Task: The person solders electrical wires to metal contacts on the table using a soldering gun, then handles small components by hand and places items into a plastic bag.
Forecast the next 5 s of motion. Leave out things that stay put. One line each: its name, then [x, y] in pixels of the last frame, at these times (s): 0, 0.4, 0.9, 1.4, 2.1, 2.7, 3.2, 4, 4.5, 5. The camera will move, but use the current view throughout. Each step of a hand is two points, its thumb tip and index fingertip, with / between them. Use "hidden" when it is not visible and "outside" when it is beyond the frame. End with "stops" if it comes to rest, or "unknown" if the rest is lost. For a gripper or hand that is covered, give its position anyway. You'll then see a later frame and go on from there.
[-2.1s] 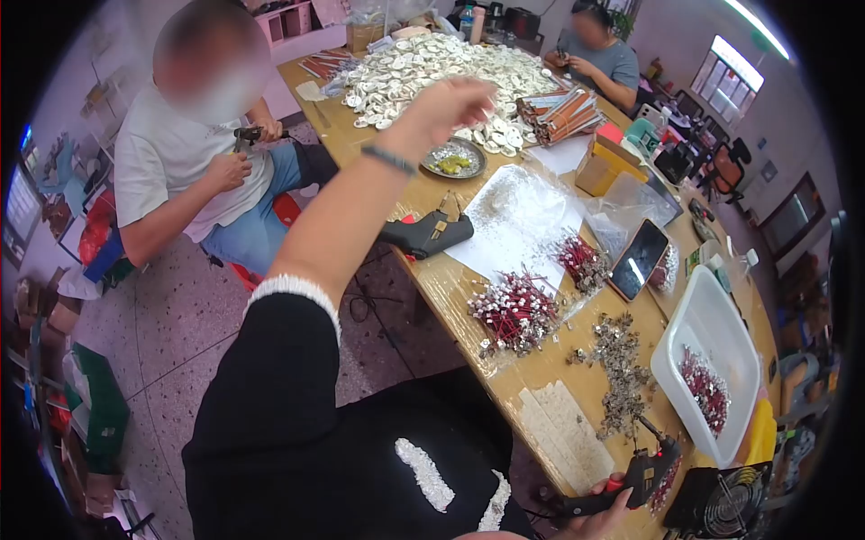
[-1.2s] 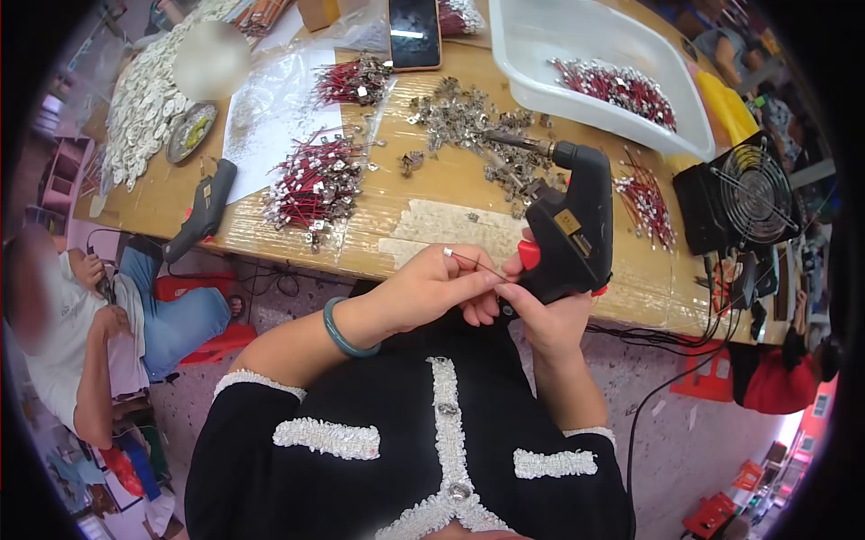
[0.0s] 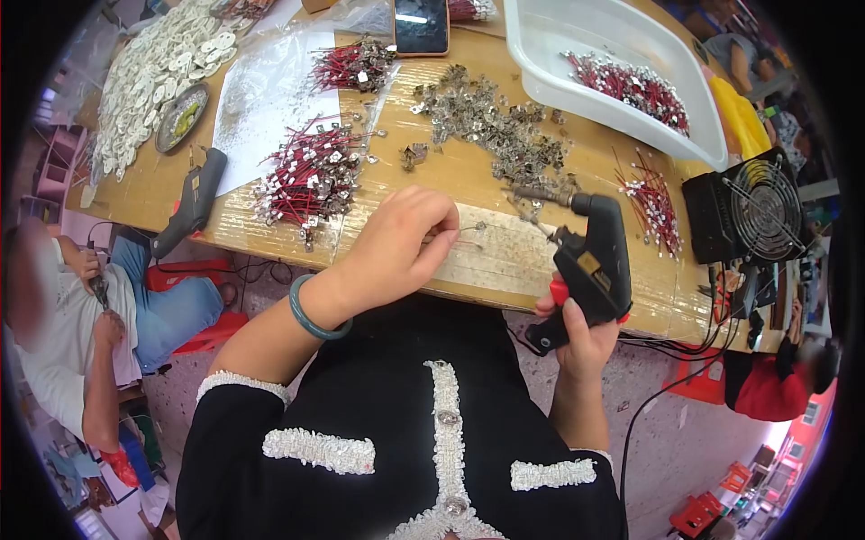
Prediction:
black soldering gun with red trigger: [595, 267] [562, 279] [555, 278] [546, 286] [630, 233] [638, 233] [640, 234] [642, 237] [634, 235] [634, 230]
left hand: [448, 236]/[446, 233] [450, 237]/[450, 234] [450, 238]/[448, 235] [451, 238]/[449, 235] [449, 251]/[440, 239] [331, 36]/[330, 27] outside outside/[385, 527] [283, 106]/[286, 102] [321, 74]/[319, 69]
right hand: [561, 304]/[573, 270] [550, 319]/[568, 292] [543, 315]/[564, 290] [538, 317]/[561, 290] [622, 268]/[610, 243] [621, 267]/[614, 241] [617, 261]/[610, 239] [621, 272]/[615, 249] [620, 269]/[611, 245] [615, 268]/[613, 240]

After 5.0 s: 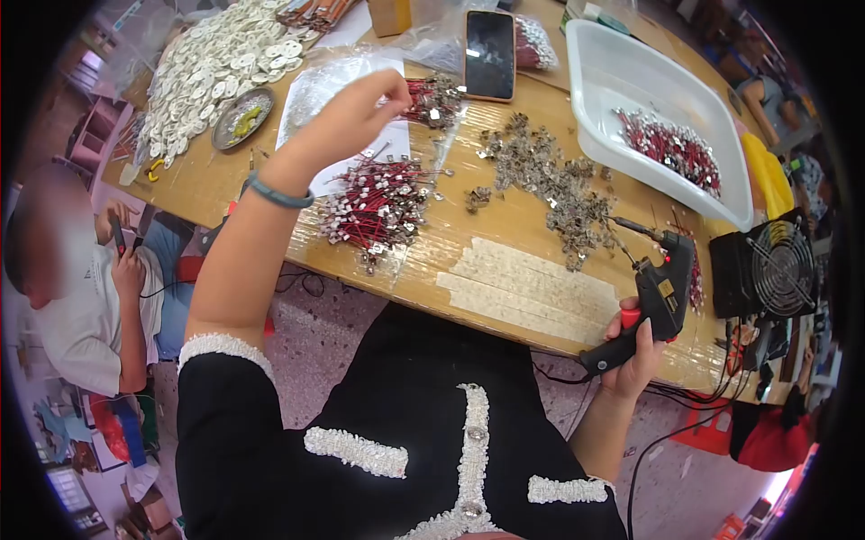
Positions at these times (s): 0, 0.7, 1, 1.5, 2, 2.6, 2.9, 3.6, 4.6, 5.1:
black soldering gun with red trigger: [665, 288] [666, 293] [665, 292] [644, 288] [615, 282] [575, 284] [578, 288] [591, 294] [579, 332] [576, 330]
red wire with metal terminal: hidden hidden hidden [521, 289] [511, 304] [500, 322] [506, 331] [502, 328] [489, 285] [487, 287]
small metal contact: hidden [519, 183] [526, 271] [514, 276] [501, 281] stops
left hand: [403, 108]/[401, 102] [505, 192]/[502, 185] [510, 276]/[506, 269] [507, 287]/[507, 284] [509, 284]/[504, 269] [493, 333]/[502, 319] [493, 329]/[503, 300] [512, 332]/[511, 310] [480, 288]/[475, 287] [480, 290]/[473, 289]
right hand: [645, 320]/[646, 294] [648, 325]/[646, 294] [646, 325]/[648, 295] [600, 326]/[622, 290] [573, 313]/[591, 281] [521, 324]/[542, 289] [523, 329]/[546, 295] [534, 335]/[561, 301] [568, 365]/[583, 342] [564, 362]/[578, 341]

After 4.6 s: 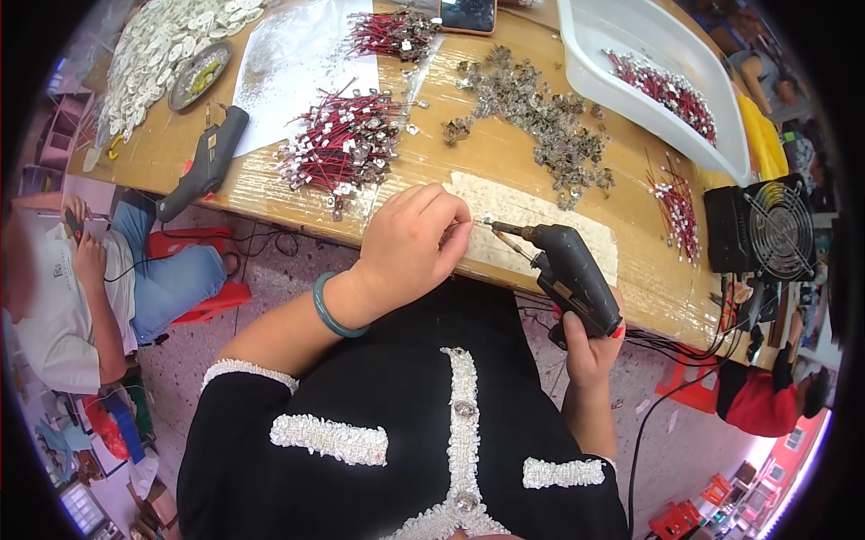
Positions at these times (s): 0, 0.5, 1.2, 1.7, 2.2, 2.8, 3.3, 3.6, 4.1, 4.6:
black soldering gun with red trigger: [576, 277] [572, 275] [569, 276] [581, 279] [613, 261] [634, 253] [634, 257] [645, 254] [650, 263] [651, 263]
red wire with metal terminal: [473, 223] [471, 224] [473, 225] [474, 225] [471, 216] [385, 16] hidden hidden hidden hidden
clump of metal contacts: hidden hidden hidden hidden hidden hidden hidden hidden [496, 90] [522, 185]
left hand: [463, 226]/[457, 224] [463, 229]/[455, 227] [462, 229]/[457, 228] [463, 230]/[456, 228] [467, 223]/[462, 213] [376, 13]/[369, 8] [345, 80]/[344, 75] [446, 132]/[454, 118] [489, 104]/[503, 89] [509, 165]/[524, 164]
right hand: [565, 314]/[581, 289] [561, 311]/[576, 287] [559, 309]/[578, 285] [564, 312]/[585, 287] [612, 295]/[616, 264] [625, 284]/[623, 256] [623, 286]/[626, 256] [627, 287]/[632, 256] [635, 291]/[637, 259] [633, 292]/[638, 260]

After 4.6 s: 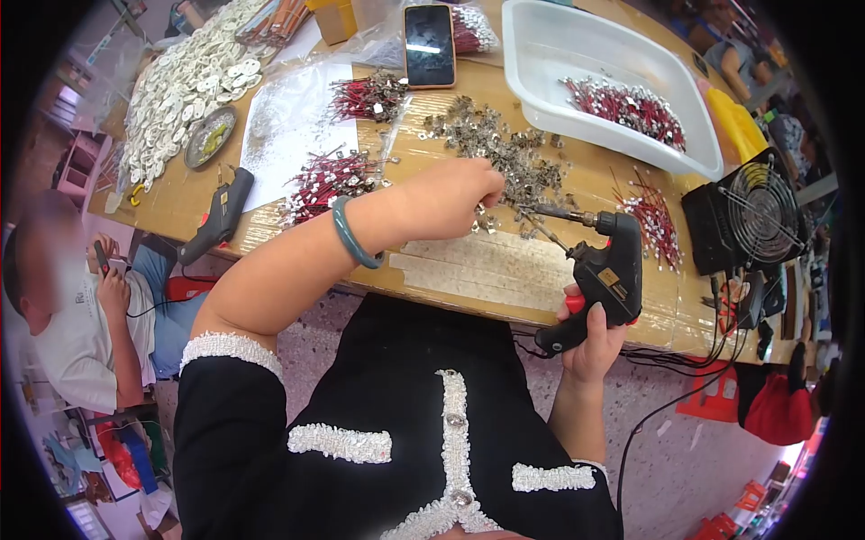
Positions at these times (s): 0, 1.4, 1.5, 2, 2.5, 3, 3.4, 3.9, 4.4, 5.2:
black soldering gun with red trigger: [611, 274] [608, 271] [607, 271] [607, 272] [605, 271] [564, 251] [525, 249] [538, 286] [528, 285] [526, 278]
red wire with metal terminal: hidden hidden [368, 128] [462, 196] [418, 227] [470, 287] [458, 295] [407, 257] [409, 263] [396, 284]
clump of metal contacts: [484, 221] [466, 245] stops
left hand: [466, 205]/[479, 202] [373, 146]/[368, 147] [362, 127]/[358, 128] [464, 203]/[462, 189] [423, 240]/[420, 228] [444, 284]/[445, 279] [440, 297]/[438, 293] [402, 257]/[393, 253] [401, 259]/[397, 255] [388, 274]/[382, 271]
right hand: [595, 304]/[599, 273] [595, 302]/[595, 274] [594, 300]/[595, 272] [595, 302]/[598, 272] [591, 303]/[594, 273] [506, 307]/[535, 252] [472, 304]/[495, 255] [521, 325]/[539, 292] [513, 322]/[531, 292] [509, 316]/[527, 287]

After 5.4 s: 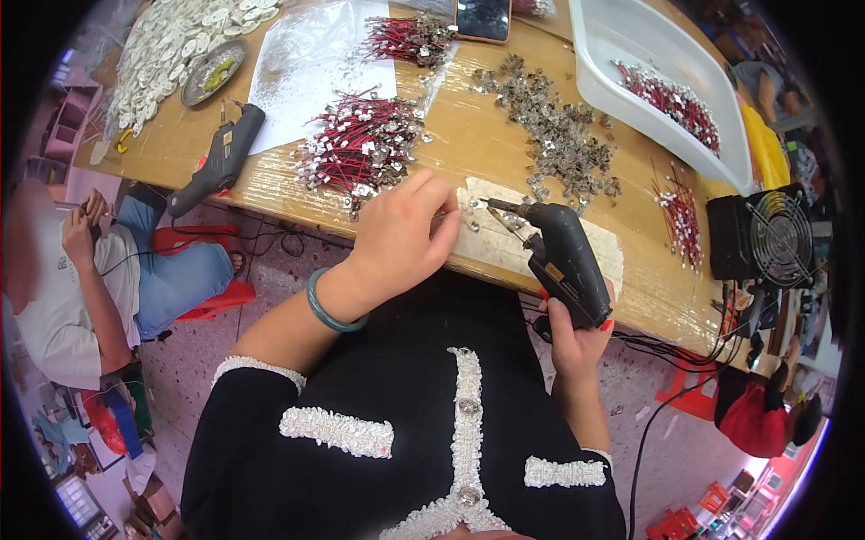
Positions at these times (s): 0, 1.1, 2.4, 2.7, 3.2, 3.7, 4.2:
black soldering gun with red trigger: [568, 263] [550, 257] [646, 229] [648, 231] [650, 236] stops
red wire with metal terminal: [464, 221] [469, 214] [451, 130] [409, 18] hidden hidden hidden
left hand: [453, 217]/[445, 215] [456, 207]/[447, 206] [441, 117]/[429, 113] [404, 15]/[396, 9] unknown
right hand: [549, 303]/[572, 273] [537, 295]/[560, 265] [639, 265]/[628, 237] [638, 266]/[629, 239] [637, 265]/[627, 242] stops

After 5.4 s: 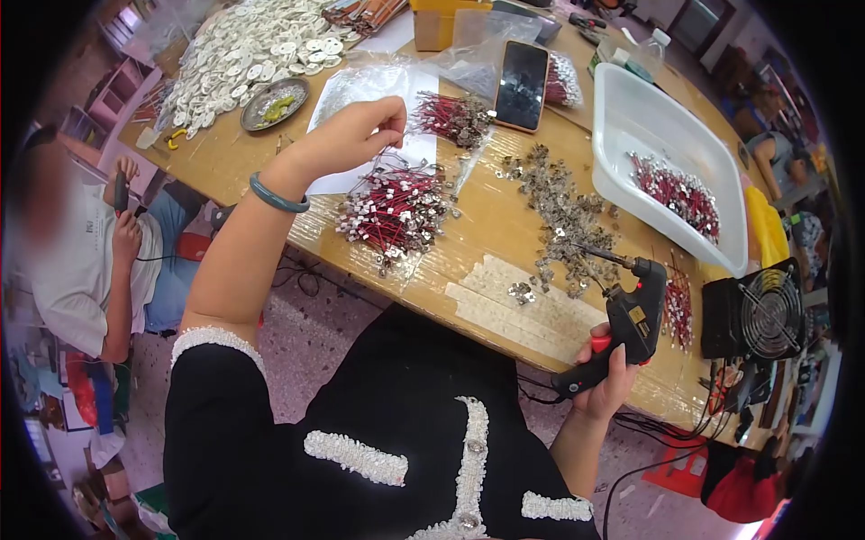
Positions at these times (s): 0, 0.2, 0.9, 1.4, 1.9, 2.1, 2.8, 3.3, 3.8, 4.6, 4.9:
clump of metal contacts: [520, 293] [520, 293] [520, 293] [550, 279] hidden hidden hidden hidden hidden hidden hidden
small metal contact: hidden hidden hidden hidden [506, 291] [498, 291] [500, 299] [507, 326] stops
small metal contact: hidden hidden hidden hidden [530, 252] [530, 252] [530, 252] [515, 283] [514, 306] stops
left hand: [396, 136]/[395, 131] [388, 139]/[403, 121] [497, 265]/[509, 248] [561, 268]/[563, 253] [502, 293]/[510, 281] [523, 266]/[529, 249] [496, 302]/[497, 291] [510, 290]/[506, 279] [531, 273]/[540, 262] [498, 305]/[496, 297] [409, 378]/[430, 366]

